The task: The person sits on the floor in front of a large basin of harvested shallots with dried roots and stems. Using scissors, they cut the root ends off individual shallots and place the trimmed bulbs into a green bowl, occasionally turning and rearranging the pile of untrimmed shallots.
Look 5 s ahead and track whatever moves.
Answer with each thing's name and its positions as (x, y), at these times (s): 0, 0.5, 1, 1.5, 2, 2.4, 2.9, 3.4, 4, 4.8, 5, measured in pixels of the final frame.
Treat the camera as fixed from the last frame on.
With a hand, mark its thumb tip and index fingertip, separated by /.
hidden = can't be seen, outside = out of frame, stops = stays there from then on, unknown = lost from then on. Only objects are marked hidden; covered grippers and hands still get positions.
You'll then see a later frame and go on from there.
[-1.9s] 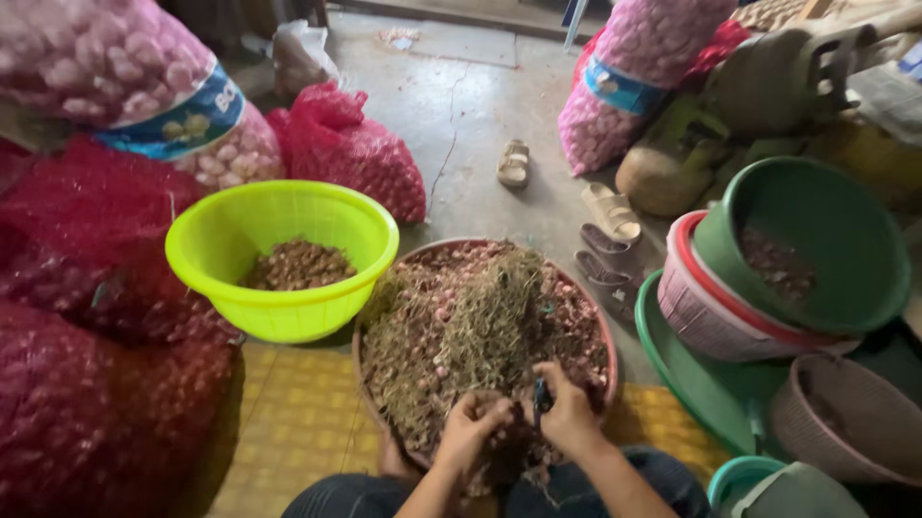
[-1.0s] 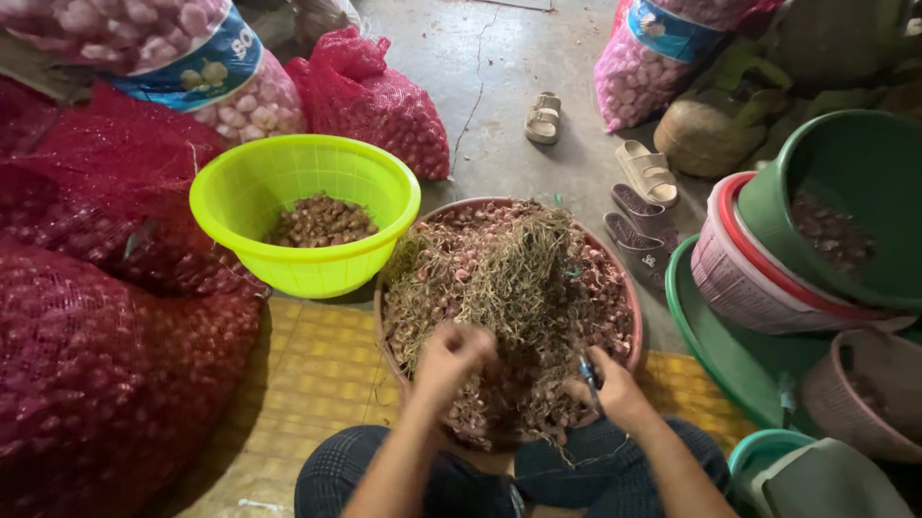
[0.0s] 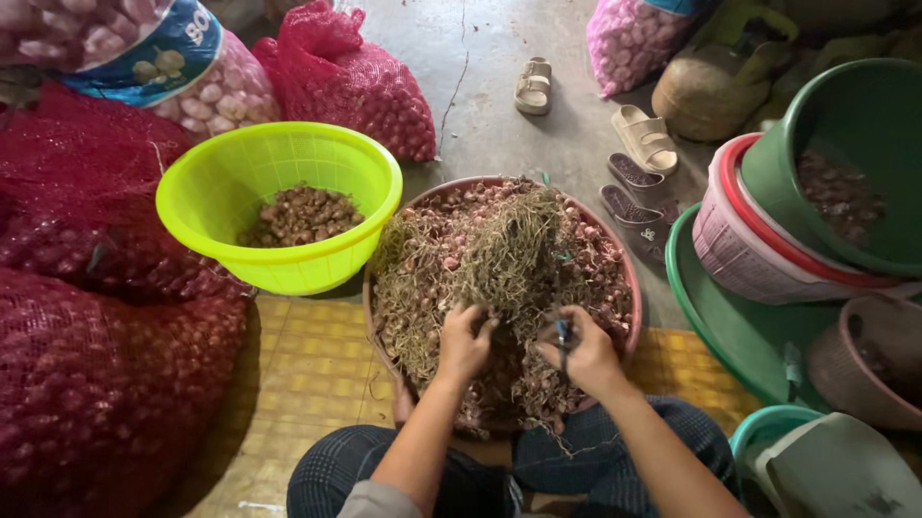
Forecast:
scissors with blue-wrapped handle: (562, 335) (524, 318) (511, 318) (502, 319) (499, 318) (499, 314) (503, 310) (522, 363) (505, 375) (563, 301) (598, 307)
shallot bundle tied with green string: (513, 259) (513, 259) (513, 259) (513, 259) (513, 259) (513, 259) (513, 259) (513, 259) (513, 259) (507, 240) (470, 237)
left hand: (492, 321)/(486, 308) (494, 330)/(493, 322) (496, 327)/(493, 323) (492, 323)/(487, 323) (489, 322)/(486, 319) (489, 325)/(489, 318) (478, 322)/(478, 317) (458, 333)/(446, 323) (470, 350)/(452, 336) (498, 279)/(468, 233) (473, 256)/(442, 227)
right hand: (539, 348)/(550, 320) (507, 324)/(518, 298) (495, 328)/(500, 299) (490, 332)/(492, 302) (489, 330)/(490, 302) (489, 333)/(489, 303) (492, 325)/(495, 291) (506, 386)/(523, 348) (486, 397)/(503, 375) (544, 305)/(555, 285) (581, 306)/(587, 293)

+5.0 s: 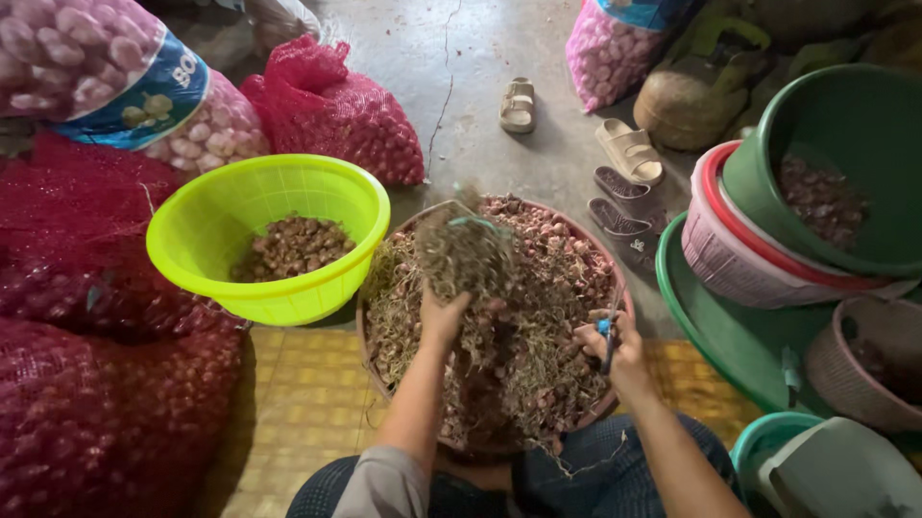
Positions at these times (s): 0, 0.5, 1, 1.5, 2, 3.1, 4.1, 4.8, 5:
scissors with blue-wrapped handle: (605, 329) (604, 329) (590, 359) (533, 388) (555, 374) (539, 369) (542, 400) (523, 405) (528, 402)
shallot bundle tied with green string: (468, 266) (509, 282) (501, 286) stops
left hand: (473, 284)/(440, 256) (501, 302)/(468, 285) (499, 342)/(479, 349) (487, 362)/(479, 365) (470, 359)/(469, 355) (482, 363)/(477, 360) (498, 377)/(490, 370) (496, 398)/(486, 392) (499, 397)/(489, 390)
right hand: (587, 330)/(592, 316) (583, 331)/(591, 314) (571, 371)/(578, 353) (518, 405)/(527, 388) (539, 395)/(545, 360) (522, 389)/(530, 354) (534, 426)/(532, 399) (515, 431)/(525, 406) (520, 421)/(524, 394)

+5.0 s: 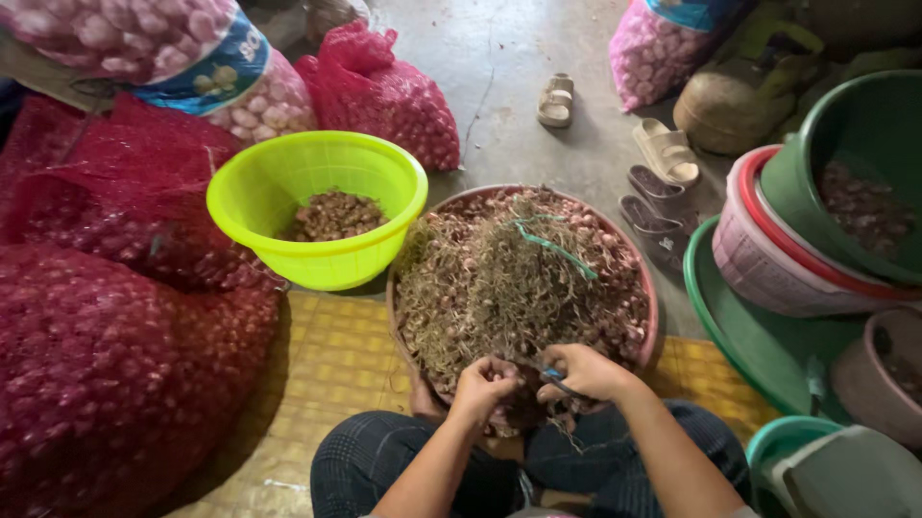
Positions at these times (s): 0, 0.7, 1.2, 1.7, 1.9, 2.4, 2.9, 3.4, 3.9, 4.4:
scissors with blue-wrapped handle: (550, 376) (530, 344) (781, 430) outside outside outside outside outside outside hidden
steel scissors with black handles: hidden hidden hidden hidden hidden (905, 324) (640, 310) (577, 293) (548, 316) (565, 309)
small green sharpening stone: (817, 380) (817, 380) (817, 380) (817, 380) (817, 380) (817, 380) (817, 380) (817, 380) (817, 380) (790, 366)
left hand: (521, 374)/(512, 367) (515, 339)/(518, 331) (492, 272)/(489, 253) (612, 286)/(615, 270) (617, 295)/(621, 285) (620, 299)/(624, 294) (605, 308)/(605, 296) (545, 312)/(552, 305) (539, 328)/(546, 330) (562, 325)/(560, 329)
right hand: (539, 397)/(545, 375) (522, 366)/(531, 338) (748, 435)/(772, 412) (799, 491)/(829, 488) (865, 370)/(900, 358) (883, 297)/(905, 293) (698, 306)/(695, 287) (616, 299)/(626, 281) (571, 343)/(576, 326) (773, 340)/(788, 319)

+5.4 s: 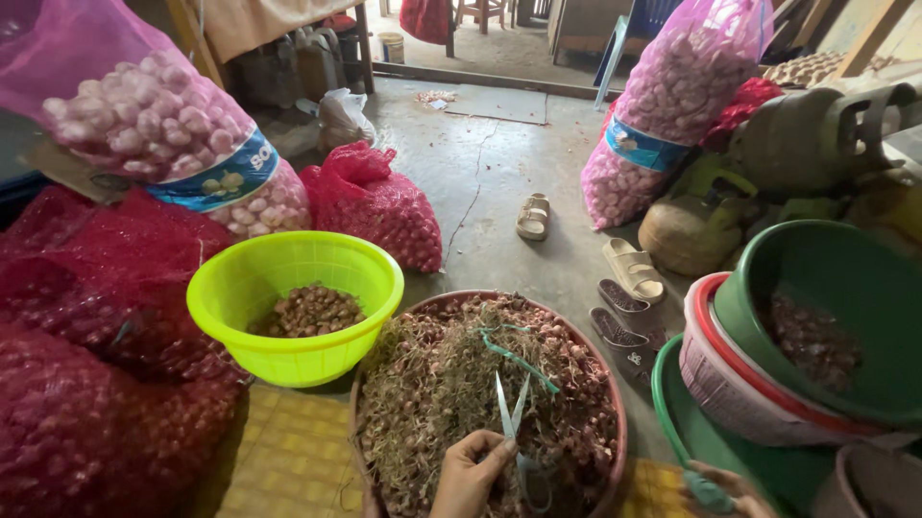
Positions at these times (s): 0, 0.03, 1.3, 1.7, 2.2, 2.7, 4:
steel scissors with black handles: (511, 436) (509, 438) (481, 438) (480, 441) (480, 441) (483, 442) (485, 448)
small green sharpening stone: (706, 491) (695, 492) (497, 425) (504, 422) (503, 432) stops
left hand: (510, 441)/(511, 449) (506, 444)/(507, 452) (480, 444)/(483, 437) (479, 447)/(481, 442) (481, 449)/(480, 443) (483, 453)/(481, 448) (483, 458)/(482, 449)
right hand: (714, 460)/(668, 436) (690, 470)/(663, 443) (484, 413)/(495, 411) (490, 416)/(500, 416) (488, 424)/(498, 425) stops

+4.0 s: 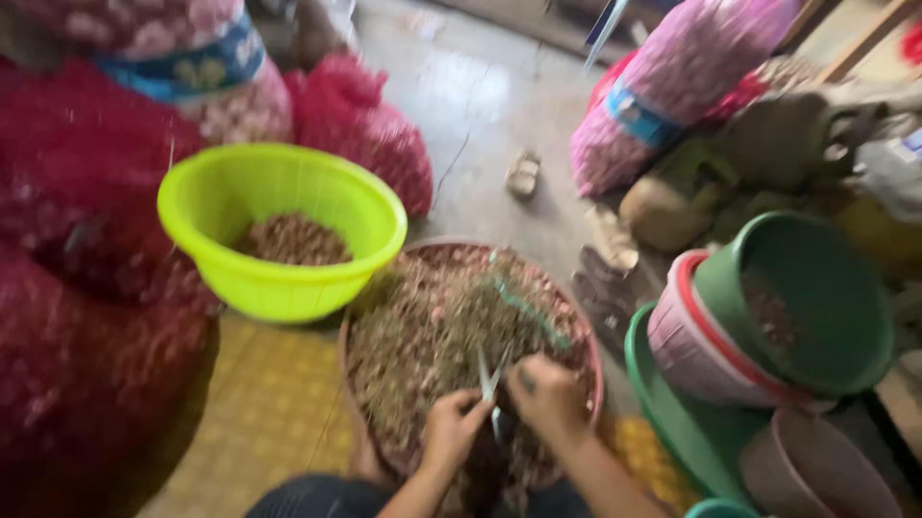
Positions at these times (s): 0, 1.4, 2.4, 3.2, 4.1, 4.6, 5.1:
steel scissors with black handles: (490, 391) (491, 396) (487, 393) (492, 399) (490, 408) (514, 415) (502, 418)
small green sharpening stone: (524, 381) (524, 394) (518, 397) (554, 377) (521, 406) (530, 406) (548, 401)
left hand: (489, 400)/(485, 392) (492, 405)/(490, 400) (490, 403)/(489, 401) (490, 402)/(489, 394) (497, 415)/(496, 393) (505, 430)/(500, 423) (505, 419)/(500, 425)
right hand: (508, 373)/(516, 375) (513, 376)/(521, 378) (511, 380)/(520, 382) (541, 381)/(549, 367) (500, 412)/(510, 390) (514, 406)/(516, 405) (534, 397)/(543, 385)

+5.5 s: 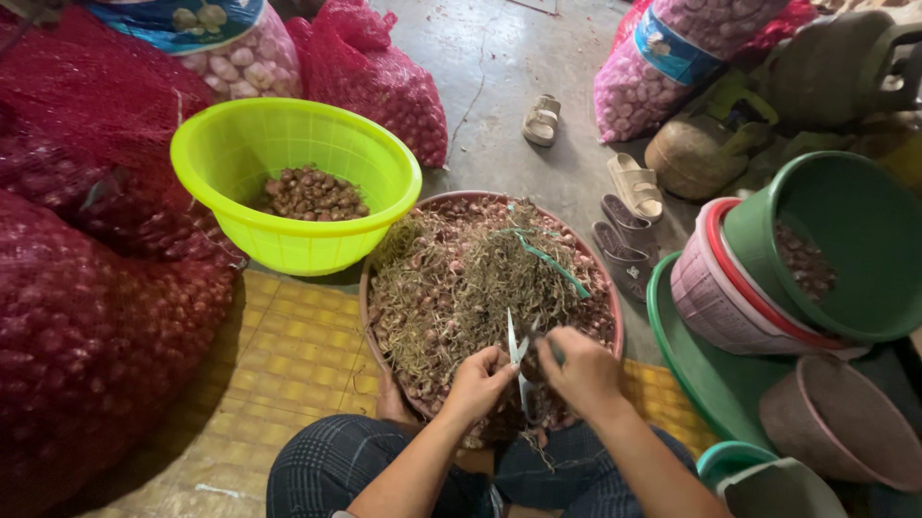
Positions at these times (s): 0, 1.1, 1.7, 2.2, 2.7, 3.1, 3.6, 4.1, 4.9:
steel scissors with black handles: (516, 361) (491, 369) (490, 341) (606, 347) (633, 362) (581, 393) hidden hidden (527, 391)
small green sharpening stone: (553, 351) (522, 371) (689, 338) stops
grey and teal rag: hidden hidden hidden hidden (853, 380) (604, 372) (567, 370) (538, 362) (611, 312)
left hand: (520, 364)/(512, 371) (494, 369)/(484, 379) (496, 344)/(497, 352) (603, 352)/(598, 364) (633, 365)/(625, 374) (598, 398)/(596, 390) (539, 404)/(541, 397) (530, 399)/(530, 390) (526, 398)/(523, 406)
right hand: (542, 340)/(550, 340) (558, 371)/(565, 372) outside unknown

